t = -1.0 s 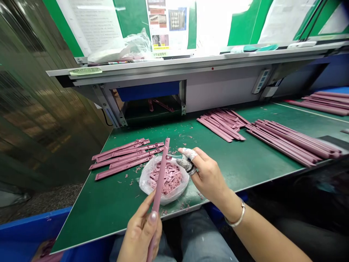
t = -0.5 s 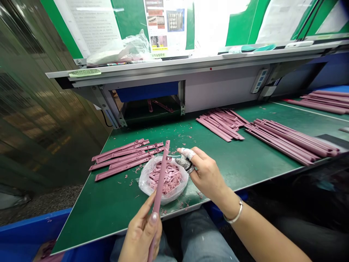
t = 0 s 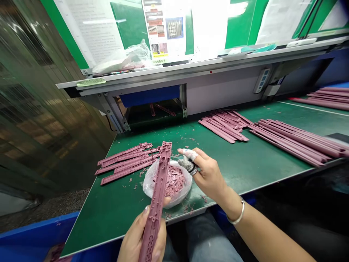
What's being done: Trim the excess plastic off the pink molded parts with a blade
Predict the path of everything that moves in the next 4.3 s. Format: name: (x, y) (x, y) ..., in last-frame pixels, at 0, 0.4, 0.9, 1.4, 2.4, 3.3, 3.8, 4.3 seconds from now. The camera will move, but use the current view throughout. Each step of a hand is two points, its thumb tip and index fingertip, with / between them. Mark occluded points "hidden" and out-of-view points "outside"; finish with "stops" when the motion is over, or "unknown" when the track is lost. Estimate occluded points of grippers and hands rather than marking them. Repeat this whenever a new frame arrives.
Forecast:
long pink molded plastic part: (158, 200) (158, 199) (158, 200) (153, 201) (156, 197) (128, 187) (127, 195) (152, 236)
small trimming blade: (182, 159) (181, 159) (180, 159) (182, 148) (166, 184) (185, 190) (182, 197) (179, 185)
left hand: (150, 207)/(168, 199) (152, 209)/(170, 200) (150, 212)/(168, 203) (150, 209)/(166, 198) (160, 182)/(165, 184) (149, 195)/(161, 185) (153, 201)/(166, 187) (170, 202)/(177, 187)
right hand: (190, 162)/(178, 150) (189, 164)/(177, 152) (189, 164)/(176, 152) (196, 158)/(182, 154) (167, 189)/(166, 189) (200, 200)/(188, 202) (190, 201)/(184, 206) (186, 191)/(183, 195)

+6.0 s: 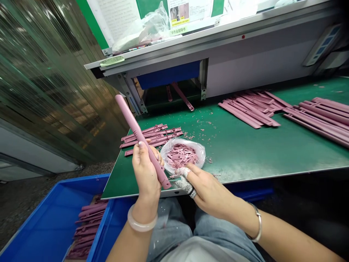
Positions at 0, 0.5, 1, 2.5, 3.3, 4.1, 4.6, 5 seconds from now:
long pink molded plastic part: (142, 143) (142, 142) (145, 142) (160, 199) (166, 195) (165, 192) (165, 204) (163, 204)
small trimming blade: (180, 178) (181, 170) (177, 182) (193, 166) (187, 175) (186, 172) (183, 174) (183, 170)
left hand: (144, 141)/(151, 142) (144, 142)/(151, 145) (145, 142)/(152, 146) (166, 172)/(173, 166) (175, 180)/(178, 174) (169, 176)/(174, 170) (170, 174)/(171, 168) (170, 174)/(171, 168)
right hand: (194, 184)/(184, 185) (198, 179)/(185, 174) (198, 186)/(179, 181) (195, 171)/(185, 170) (208, 181)/(194, 183) (194, 175)/(184, 179) (197, 186)/(179, 179) (196, 180)/(179, 169)

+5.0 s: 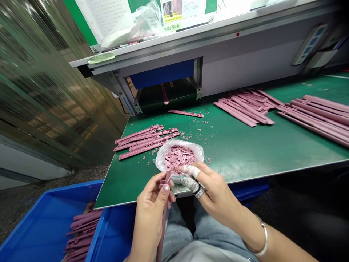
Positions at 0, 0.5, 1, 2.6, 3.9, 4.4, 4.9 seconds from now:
long pink molded plastic part: (163, 217) (146, 202) (145, 206) (228, 100) hidden hidden hidden
long pink molded plastic part: (186, 113) (186, 113) (186, 113) (186, 113) hidden (225, 194) (194, 184)
small trimming blade: (183, 175) (184, 178) (187, 179) hidden (236, 179) (231, 173) (226, 167)
left hand: (169, 182)/(170, 174) (164, 188)/(159, 179) (165, 198)/(166, 185) unknown
right hand: (197, 185)/(179, 175) (195, 184)/(177, 176) (198, 181)/(176, 173) (221, 110)/(224, 106) (228, 176)/(208, 198) unknown

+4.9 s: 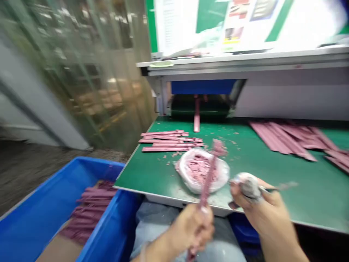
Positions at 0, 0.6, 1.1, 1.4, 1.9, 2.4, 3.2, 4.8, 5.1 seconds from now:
long pink molded plastic part: (205, 198) (127, 136) (136, 128) (162, 161) (180, 180) (172, 170) (162, 156) (171, 192) (170, 170)
small trimming blade: (270, 190) (203, 192) (201, 186) (220, 166) (231, 132) (190, 196) (224, 174) (210, 172) (188, 206)
left hand: (205, 204)/(208, 226) (169, 166)/(185, 149) (178, 158)/(192, 147) (182, 155)/(189, 149) (198, 171)/(199, 171) unknown
right hand: (232, 184)/(226, 182) (220, 204)/(207, 202) (218, 193)/(206, 194) (239, 186)/(214, 164) (226, 140)/(230, 140) (190, 205)/(191, 200) (236, 189)/(232, 189) (211, 181)/(206, 181) (188, 216)/(189, 210)

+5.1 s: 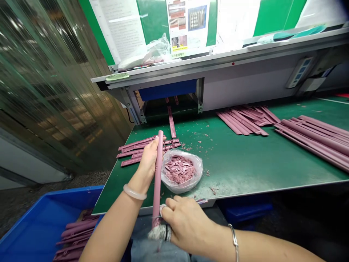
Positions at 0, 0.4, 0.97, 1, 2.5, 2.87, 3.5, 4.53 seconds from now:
long pink molded plastic part: (158, 178) (149, 162) (143, 168) (143, 169) (163, 207) (159, 219) (157, 210) (153, 227)
small trimming blade: (165, 215) (173, 194) (182, 178) (181, 178) (184, 176) (188, 178) (185, 181) (188, 183)
left hand: (162, 136)/(167, 139) (138, 136)/(143, 135) (163, 180)/(176, 172) (163, 181)/(176, 172) (178, 190)/(173, 179) (159, 180)/(173, 182) (165, 184)/(174, 194) (160, 178)/(169, 191)
right hand: (167, 225)/(167, 218) (173, 201)/(173, 205) (194, 185)/(188, 185) (194, 184)/(188, 186) (194, 180)/(189, 182) (196, 182)/(189, 183) (201, 193)/(190, 192) (197, 186)/(177, 182)

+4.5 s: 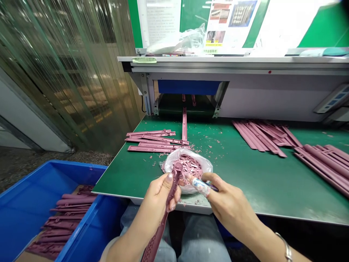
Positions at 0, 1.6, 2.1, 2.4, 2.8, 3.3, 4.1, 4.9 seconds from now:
long pink molded plastic part: (185, 125) (186, 119) (148, 154) (174, 182) (193, 203) (132, 142) (153, 150) (158, 156)
small trimming blade: (201, 185) hidden (175, 186) (220, 193) (229, 205) (200, 172) (175, 196) (176, 211)
right hand: (210, 190)/(189, 181) (181, 127)/(183, 127) (167, 188)/(179, 198) (197, 189)/(201, 204) (212, 190)/(206, 196) (210, 188)/(200, 184) (190, 202)/(184, 204) (193, 229)/(181, 225)

